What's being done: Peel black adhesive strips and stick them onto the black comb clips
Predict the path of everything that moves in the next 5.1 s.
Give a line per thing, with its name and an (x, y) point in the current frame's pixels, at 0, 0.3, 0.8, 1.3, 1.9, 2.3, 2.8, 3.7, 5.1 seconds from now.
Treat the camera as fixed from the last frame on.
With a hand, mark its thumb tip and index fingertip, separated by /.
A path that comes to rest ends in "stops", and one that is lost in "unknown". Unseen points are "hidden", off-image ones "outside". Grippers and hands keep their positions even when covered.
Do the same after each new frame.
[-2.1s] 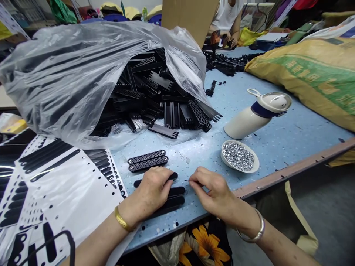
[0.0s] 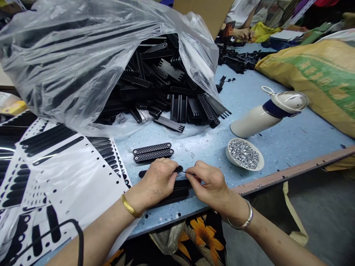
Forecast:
right hand: (190, 171)/(186, 177) (190, 171)/(188, 181) (188, 175)/(184, 182) (188, 171)/(188, 181) (186, 171)/(186, 180) (188, 178)/(179, 182) (184, 173)/(186, 180) (187, 174)/(189, 185) (186, 173)/(187, 186)

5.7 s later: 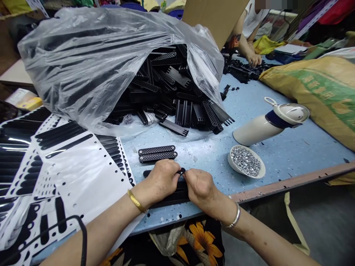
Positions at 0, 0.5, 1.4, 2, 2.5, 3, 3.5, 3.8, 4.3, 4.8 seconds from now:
right hand: (189, 176)/(188, 189) (192, 174)/(190, 183) (192, 177)/(192, 192) (193, 182)/(186, 186) (188, 177)/(186, 189) (189, 176)/(187, 188) (193, 179)/(187, 188) (194, 181)/(186, 186) (189, 180)/(184, 183) (189, 178)/(183, 180)

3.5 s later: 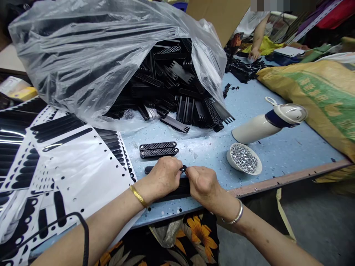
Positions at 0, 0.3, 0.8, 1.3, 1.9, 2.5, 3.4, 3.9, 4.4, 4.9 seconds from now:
right hand: (195, 175)/(189, 184) (196, 176)/(188, 182) (191, 176)/(185, 179) (190, 174)/(184, 175) (189, 169)/(185, 177) (189, 172)/(191, 182) (191, 172)/(189, 182) (189, 171)/(186, 178) (191, 173)/(185, 180) (192, 176)/(184, 180)

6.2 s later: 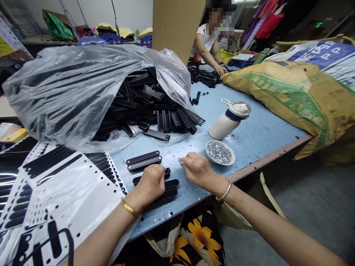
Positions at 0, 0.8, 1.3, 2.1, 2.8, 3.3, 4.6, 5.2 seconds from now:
left hand: (162, 173)/(166, 178) (162, 173)/(166, 177) (162, 173)/(166, 177) (161, 173)/(165, 177) (161, 173)/(166, 176) (161, 173)/(166, 176) (159, 177)/(165, 175) (148, 180)/(153, 182)
right hand: (182, 165)/(180, 165) (171, 171)/(170, 173) (169, 170)/(169, 171) (170, 169)/(168, 173) (172, 170)/(166, 171) (169, 169)/(166, 173) (166, 169)/(170, 173) (164, 169)/(167, 176)

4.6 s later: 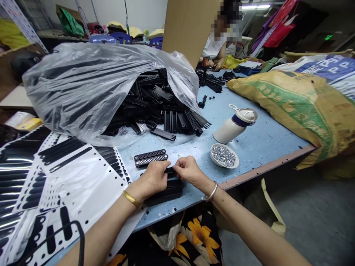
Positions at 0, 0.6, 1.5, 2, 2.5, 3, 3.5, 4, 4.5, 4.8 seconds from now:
left hand: (165, 175)/(171, 173) (155, 176)/(159, 179) (154, 177)/(158, 178) (154, 176)/(158, 178) (154, 177)/(158, 178) (155, 176)/(158, 178) (154, 177)/(158, 178) (154, 177)/(158, 179) (149, 174)/(156, 174) (118, 164)/(124, 163)

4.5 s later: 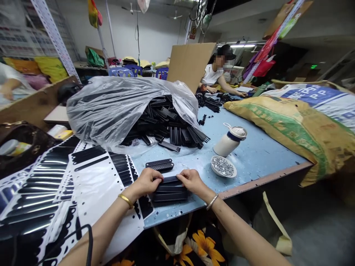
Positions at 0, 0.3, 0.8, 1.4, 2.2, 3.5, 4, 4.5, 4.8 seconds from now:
black adhesive strip: hidden hidden hidden hidden hidden (185, 166) (174, 169) (163, 169) (160, 168)
white sticker backing sheet: (103, 194) (103, 194) (103, 194) (114, 220) (126, 232) (85, 203) (95, 193) stops
left hand: (159, 178)/(165, 179) (137, 166)/(141, 167) (62, 220)/(61, 222) (86, 218)/(89, 217) (98, 208)/(100, 208) (57, 164)/(53, 172) unknown
right hand: (177, 173)/(179, 181) (176, 170)/(179, 177) (161, 173)/(164, 179) (126, 218)/(116, 227) (127, 249)/(126, 249) (194, 169)/(192, 166) (186, 169)/(184, 168) (178, 164)/(175, 163) (170, 168)/(166, 169)

